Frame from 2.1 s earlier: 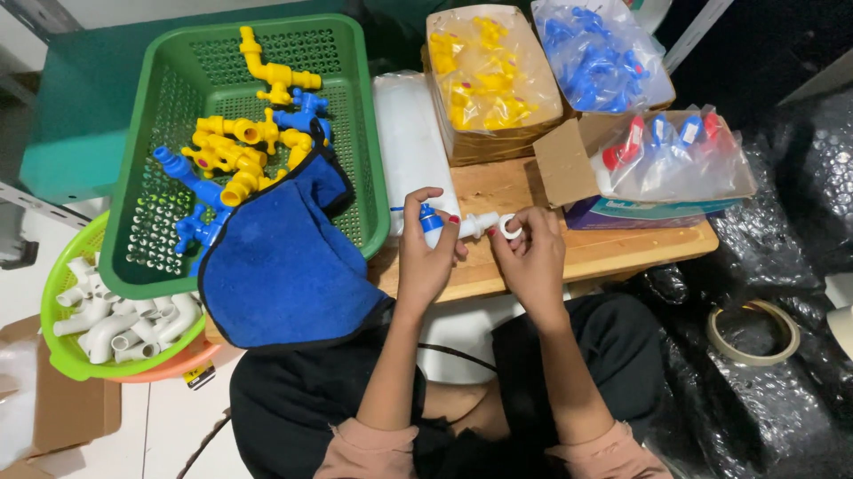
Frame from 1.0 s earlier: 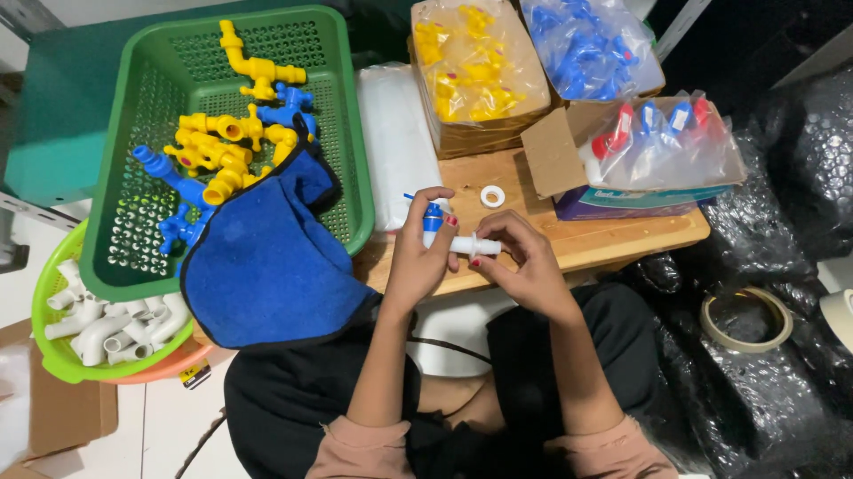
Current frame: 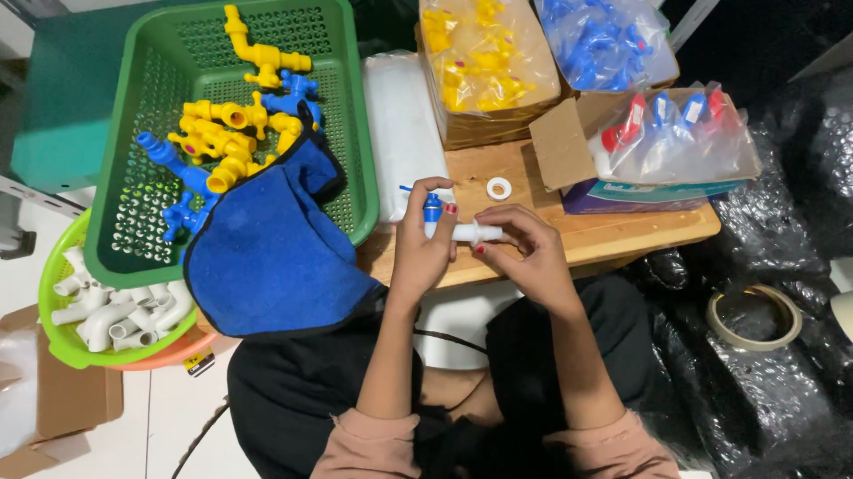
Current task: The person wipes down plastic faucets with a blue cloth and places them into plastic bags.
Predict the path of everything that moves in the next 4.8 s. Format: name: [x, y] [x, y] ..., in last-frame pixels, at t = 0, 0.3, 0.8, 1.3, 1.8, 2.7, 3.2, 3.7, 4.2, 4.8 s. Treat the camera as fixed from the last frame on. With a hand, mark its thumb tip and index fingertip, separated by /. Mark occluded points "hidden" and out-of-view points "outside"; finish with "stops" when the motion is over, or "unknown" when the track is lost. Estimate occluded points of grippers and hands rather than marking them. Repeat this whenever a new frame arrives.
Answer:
white faucet with blue handle: [453, 229] [455, 234] [455, 238] [456, 238] [447, 226] [451, 228] [461, 233] [463, 239] stops
left hand: [448, 208]/[451, 187] [453, 212]/[455, 190] [456, 212]/[458, 184] [457, 212]/[459, 182] [441, 205]/[441, 182] [448, 210]/[447, 188] [468, 223]/[464, 189] [468, 227]/[466, 191] stops
right hand: [475, 249]/[479, 223] [476, 253]/[485, 234] [478, 255]/[490, 244] [485, 256]/[492, 247] [491, 237]/[497, 225] [482, 246]/[479, 223] [485, 251]/[491, 233] [487, 255]/[496, 243] [488, 259]/[499, 249] [488, 260]/[501, 251]

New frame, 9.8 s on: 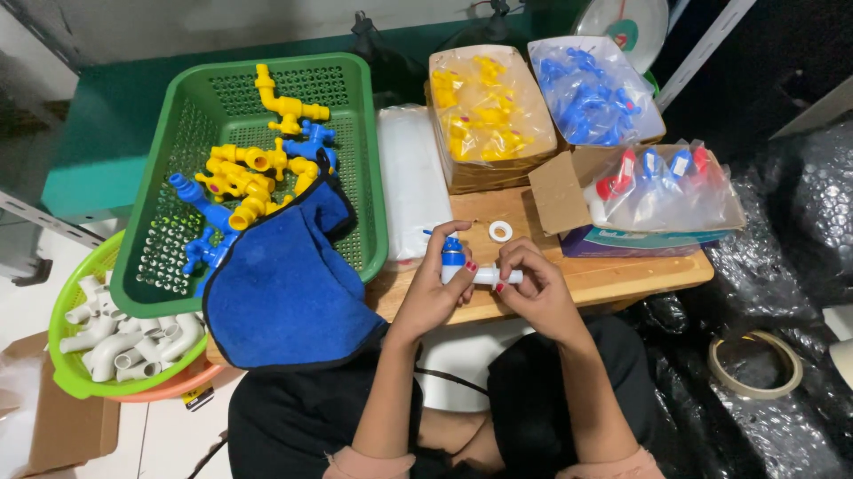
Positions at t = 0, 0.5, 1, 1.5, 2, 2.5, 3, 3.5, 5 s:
white faucet with blue handle: [471, 273] [469, 270] [468, 270] [471, 270] [469, 271] [467, 268] [466, 267] [448, 265] [431, 262]
clear rubber washer: hidden hidden hidden hidden hidden hidden hidden [510, 261] [490, 267]
left hand: [473, 265]/[470, 226] [473, 262]/[469, 226] [470, 262]/[465, 224] [474, 263]/[470, 226] [471, 264]/[465, 226] [471, 263]/[464, 226] [468, 260]/[461, 225] [451, 255]/[438, 219] [421, 243]/[412, 223]
right hand: [495, 282]/[505, 278] [495, 280]/[502, 276] [499, 279]/[502, 276] [497, 279]/[504, 274] [498, 277]/[499, 273] [498, 274]/[495, 269] [497, 272]/[500, 262] [523, 254]/[508, 244] [483, 287]/[482, 266]

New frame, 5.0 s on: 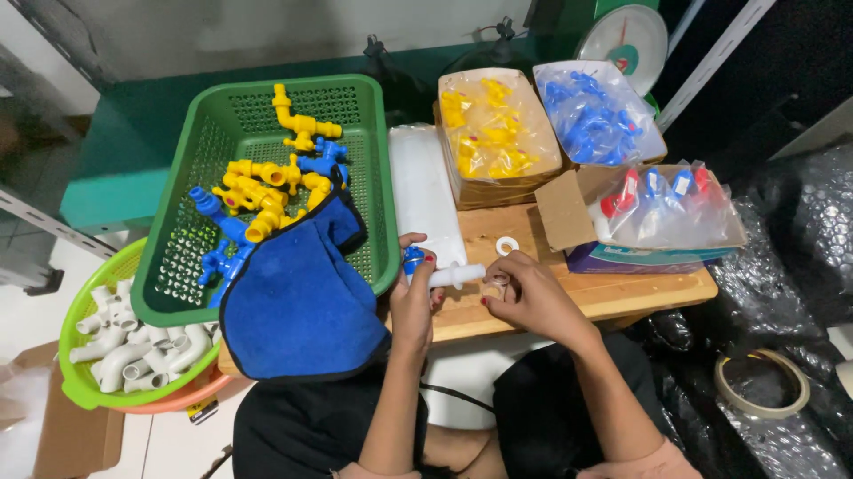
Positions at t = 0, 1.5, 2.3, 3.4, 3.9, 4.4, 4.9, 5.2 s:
white faucet with blue handle: [439, 275] [435, 276] [424, 261] [441, 282] [457, 274] [408, 252] [355, 272] [364, 280]
blue cloth with black trim: [299, 295] [299, 295] [299, 295] [661, 345] [627, 319] [501, 297] [480, 283] [490, 287]
left hand: [429, 256]/[420, 237] [428, 259]/[418, 239] [446, 271]/[405, 236] [436, 267]/[431, 247] [464, 274]/[457, 251] [425, 283]/[437, 267] [385, 285]/[385, 247] [397, 300]/[397, 253]
right hand: [489, 301]/[488, 280] [493, 261]/[479, 229] [383, 278]/[393, 253] [714, 279]/[701, 285] [748, 232]/[746, 231] [569, 265]/[571, 257] [603, 325]/[596, 323] [635, 312]/[620, 310]

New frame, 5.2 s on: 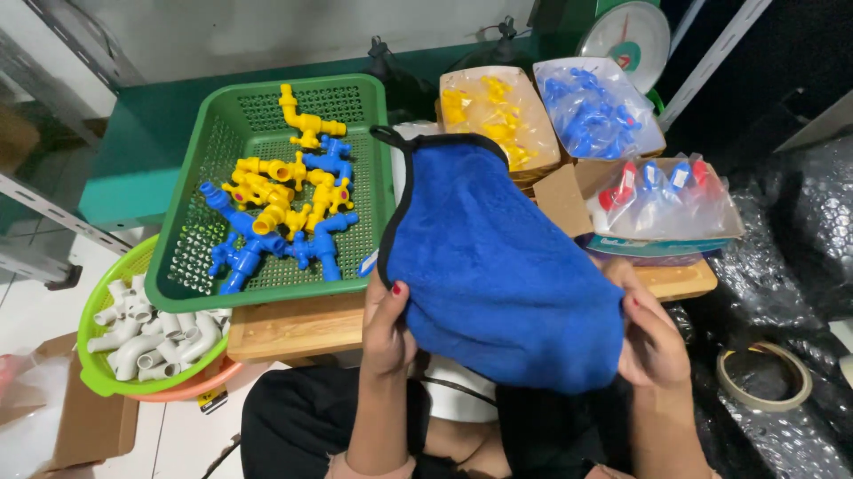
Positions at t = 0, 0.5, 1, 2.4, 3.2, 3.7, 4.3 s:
white faucet with blue handle: [368, 265] [356, 267] [438, 263] [478, 280] [458, 271] stops
blue cloth with black trim: [490, 273] [484, 323] [717, 326] [515, 308] [501, 302] [500, 307] [500, 309]
left hand: [399, 284]/[400, 240] [393, 295]/[393, 247] [434, 270]/[434, 255] [482, 291]/[463, 257] [473, 261]/[464, 266] [476, 265]/[463, 271] [477, 269]/[463, 274]
right hand: [630, 295]/[617, 294] [617, 355]/[573, 328] [764, 413]/[716, 350] [528, 287]/[527, 295] [506, 277]/[503, 279] [514, 267]/[504, 272] [518, 264]/[509, 285]

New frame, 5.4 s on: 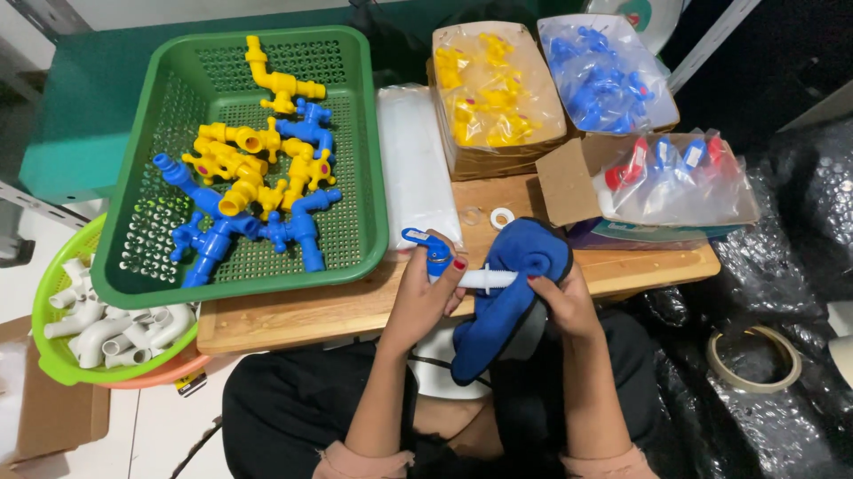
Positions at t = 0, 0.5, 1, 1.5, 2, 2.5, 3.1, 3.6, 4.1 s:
white faucet with blue handle: [461, 274] [457, 272] [461, 275] [453, 269] [453, 267] [445, 266] [446, 265] [455, 266] [477, 267]
blue cloth with black trim: [513, 293] [519, 301] [511, 295] [511, 298] [512, 298] [496, 297] [497, 303] [498, 306] [516, 297]
left hand: [462, 256]/[459, 261] [451, 255]/[453, 259] [464, 258]/[458, 263] [454, 247]/[449, 259] [461, 249]/[453, 260] [465, 252]/[452, 261] [470, 260]/[456, 253] [485, 275]/[459, 214] [426, 265]/[478, 229]
right hand: [536, 274]/[531, 256] [536, 277]/[545, 250] [504, 289]/[516, 239] [543, 281]/[538, 259] [534, 280]/[530, 280] [496, 285]/[502, 281] [512, 284]/[505, 269] [520, 265]/[510, 261] [533, 265]/[544, 240]

